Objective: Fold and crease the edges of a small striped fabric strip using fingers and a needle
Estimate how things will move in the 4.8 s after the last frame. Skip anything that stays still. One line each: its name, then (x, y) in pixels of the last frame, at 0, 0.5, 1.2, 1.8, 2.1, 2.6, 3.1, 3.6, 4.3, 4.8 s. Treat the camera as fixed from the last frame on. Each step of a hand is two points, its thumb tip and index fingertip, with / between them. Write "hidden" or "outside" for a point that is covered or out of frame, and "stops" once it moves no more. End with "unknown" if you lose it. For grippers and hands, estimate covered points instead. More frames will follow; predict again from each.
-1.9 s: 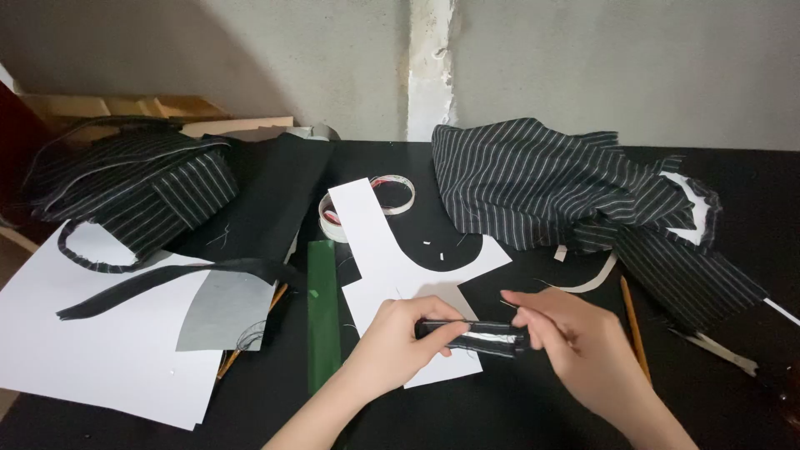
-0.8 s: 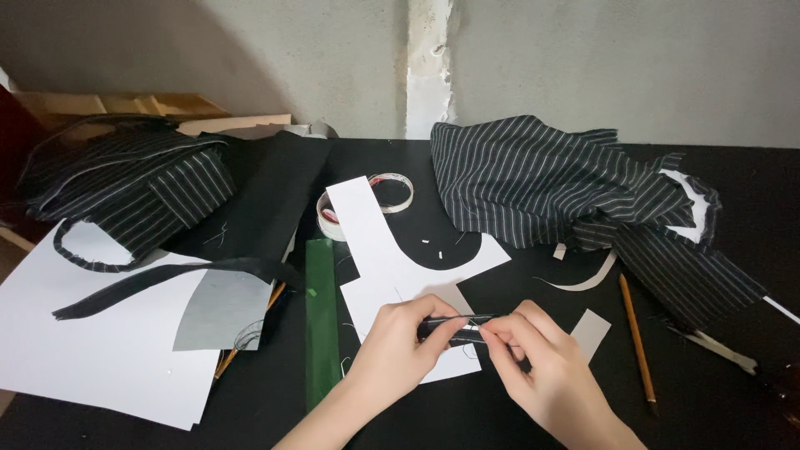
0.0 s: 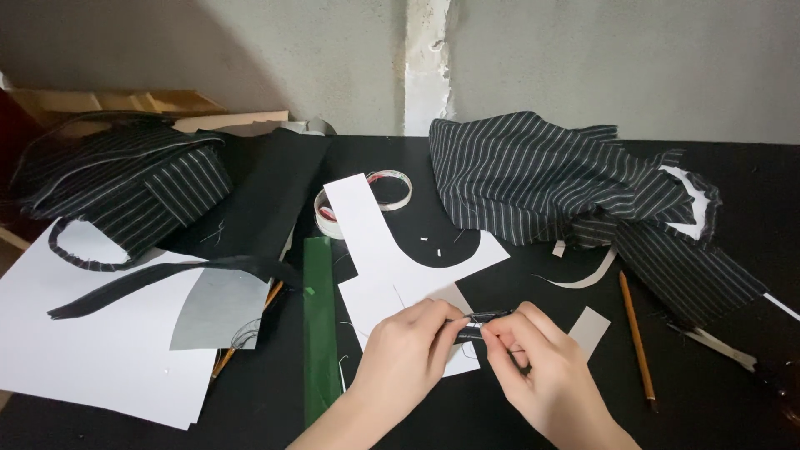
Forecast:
small striped fabric strip: (470, 326) (469, 328) (469, 323) (477, 331) (495, 352) (503, 359) (465, 318) (456, 316) (463, 313) (466, 311)
sewing needle with thread: (478, 324) (477, 324) (480, 327) (480, 321) (498, 337) (624, 246) (494, 317) (456, 329) (462, 326) (489, 302)
left hand: (461, 322)/(456, 326) (463, 323)/(459, 324) (454, 319)/(451, 327) (467, 335)/(465, 334) (485, 342)/(477, 345) (487, 348)/(486, 348) (455, 315)/(454, 317) (452, 315)/(453, 323) stops
right hand: (491, 339)/(491, 352) (492, 340)/(488, 346) (492, 336)/(501, 365) (490, 331)/(498, 352) (500, 323)/(480, 330) (627, 250)/(618, 257) (501, 326)/(498, 333) (466, 334)/(466, 335) (467, 335)/(474, 337) (489, 321)/(487, 299)

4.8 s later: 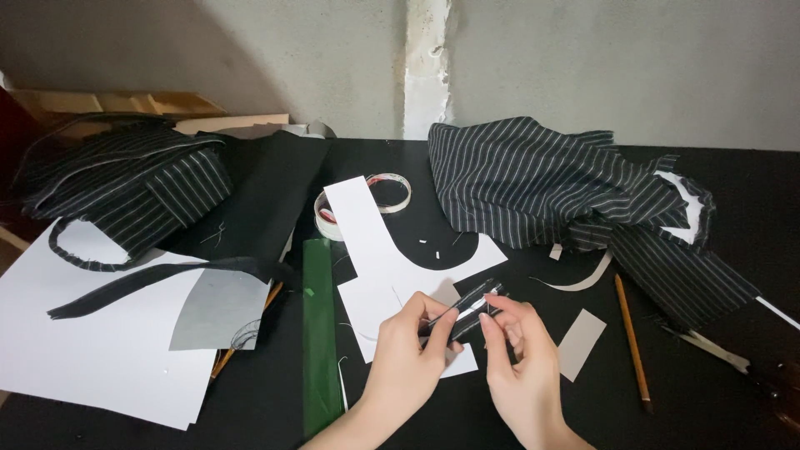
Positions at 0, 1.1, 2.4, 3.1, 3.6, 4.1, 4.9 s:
small striped fabric strip: (464, 312) (457, 308) (470, 364) (478, 365) (459, 324) (461, 327) (466, 330)
sewing needle with thread: (486, 304) (536, 277) (578, 257) (573, 260) (583, 263) (598, 261) (540, 270)
left hand: (452, 314)/(451, 326) (442, 308)/(437, 321) (460, 349)/(457, 356) (472, 365)/(470, 358) (460, 316)/(457, 313) (468, 327)/(461, 313) (454, 313)/(466, 319)
right hand: (486, 323)/(485, 301) (528, 285)/(527, 292) (579, 264)/(573, 274) (574, 268)/(565, 276) (584, 270)/(573, 272) (599, 272)/(591, 272) (544, 284)/(533, 291)

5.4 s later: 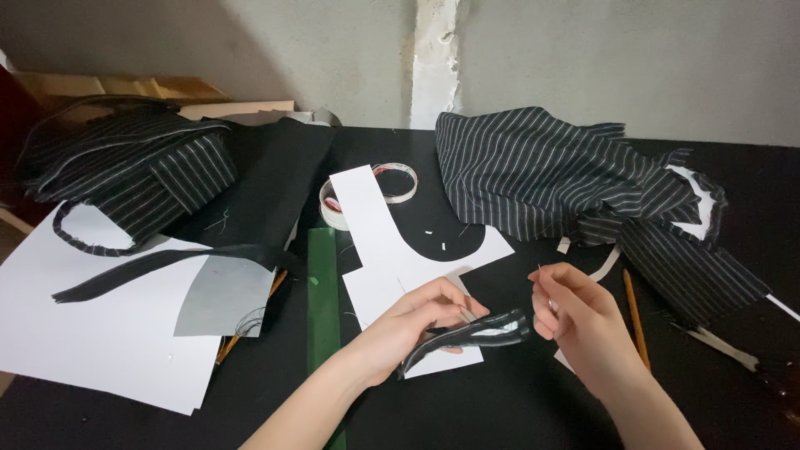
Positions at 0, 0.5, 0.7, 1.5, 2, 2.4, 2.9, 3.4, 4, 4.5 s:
small striped fabric strip: (465, 336) (473, 354) (473, 359) (472, 362) (465, 348) (461, 370) (478, 375) (478, 364) stops
sewing needle with thread: (540, 269) (560, 260) (558, 261) (547, 302) (535, 318) (563, 264) (561, 258) (568, 255) (576, 253) (578, 253)
left hand: (460, 311)/(460, 317) (465, 317)/(465, 330) (471, 319)/(471, 332) (466, 332)/(468, 341) (471, 303)/(470, 331) (485, 334)/(482, 359) (478, 338)/(507, 346) (474, 326)/(504, 339) (469, 335)/(469, 346) (468, 323)/(483, 351)
right hand: (545, 279)/(528, 284) (567, 268)/(551, 275) (564, 269)/(547, 275) (548, 315)/(538, 319) (532, 328)/(525, 335) (565, 279)/(556, 284) (564, 265)/(552, 267) (570, 261)/(561, 266) (576, 261)/(573, 267) (579, 261)/(578, 272)

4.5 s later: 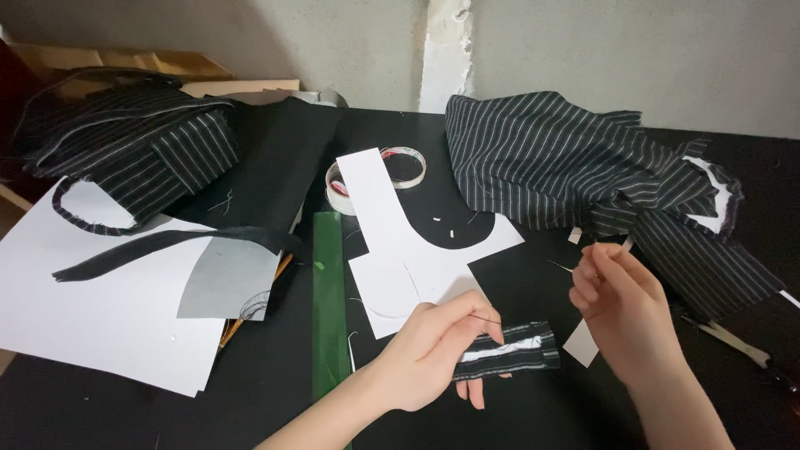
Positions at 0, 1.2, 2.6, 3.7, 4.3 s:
small striped fabric strip: (494, 352) (520, 385) (510, 353) (517, 337) (497, 353)
sewing needle with thread: (594, 245) (645, 243) (605, 243) (516, 334) (519, 326)
left hand: (480, 315)/(495, 344) (526, 397)/(549, 342) (502, 371)/(531, 329) (505, 351)/(531, 304) (517, 364)/(531, 312)
right hand: (594, 253)/(593, 264) (644, 253)/(641, 262) (609, 247)/(603, 259) (515, 346)/(513, 377) (514, 337)/(512, 369)

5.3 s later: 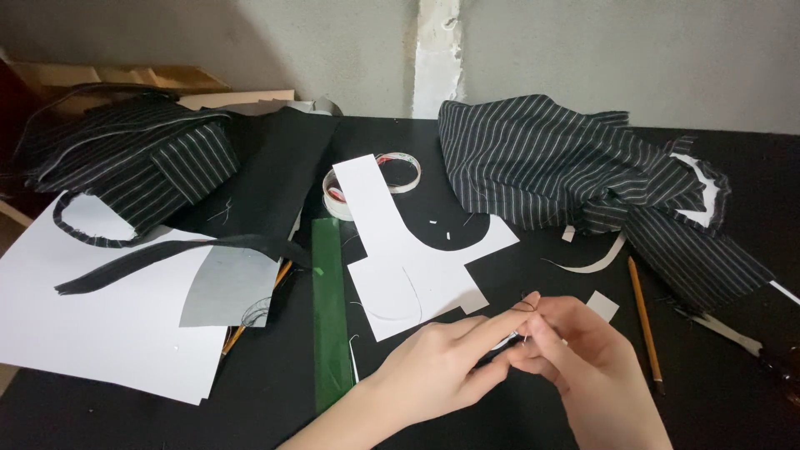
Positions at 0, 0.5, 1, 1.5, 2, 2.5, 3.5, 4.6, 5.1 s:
small striped fabric strip: (502, 342) (512, 344) (514, 318) (501, 344) (504, 346) (502, 344) (499, 381) (484, 350) (487, 340)
sewing needle with thread: (526, 335) (541, 297) (545, 302) (577, 260) (581, 232) (666, 168) (580, 143) (516, 271) (516, 271)
left hand: (505, 352)/(530, 311) (505, 352)/(529, 316) (497, 349)/(538, 320) (512, 360)/(515, 318) (513, 366)/(522, 306) (511, 363)/(517, 303) (506, 380)/(514, 365) (484, 327)/(472, 332) (482, 315)/(482, 327)
right hand: (533, 319)/(515, 316) (545, 313)/(520, 310) (558, 316)/(539, 305) (581, 265)/(567, 274) (597, 233)/(579, 240) (684, 160)/(667, 175) (582, 148)/(572, 160) (492, 344)/(487, 334) (502, 343)/(505, 357)

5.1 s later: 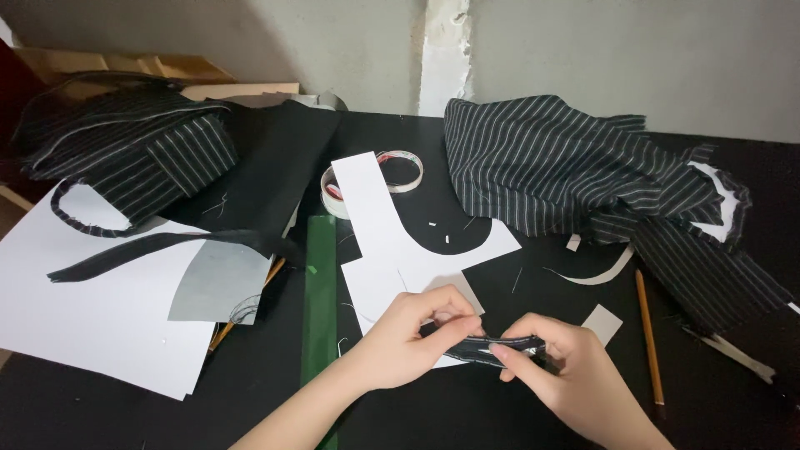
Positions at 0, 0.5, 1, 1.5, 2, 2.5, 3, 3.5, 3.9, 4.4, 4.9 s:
left hand: (476, 324)/(476, 336) (491, 346)/(492, 341) (485, 341)/(485, 341) (478, 339)/(466, 345) (479, 339)/(477, 341) (470, 327)/(457, 349) (470, 333)/(462, 351) (467, 338)/(461, 336) (483, 342)/(471, 339) (470, 327)/(468, 329) (464, 328)/(466, 329)
right hand: (498, 353)/(500, 368) (496, 349)/(490, 356) (495, 348)/(491, 354) (490, 343)/(493, 346) (504, 338)/(493, 345) (497, 335)/(494, 346) (498, 338)/(491, 342) (495, 340)/(490, 334) (491, 338)/(488, 336) (498, 334)/(489, 328) (501, 333)/(491, 330)

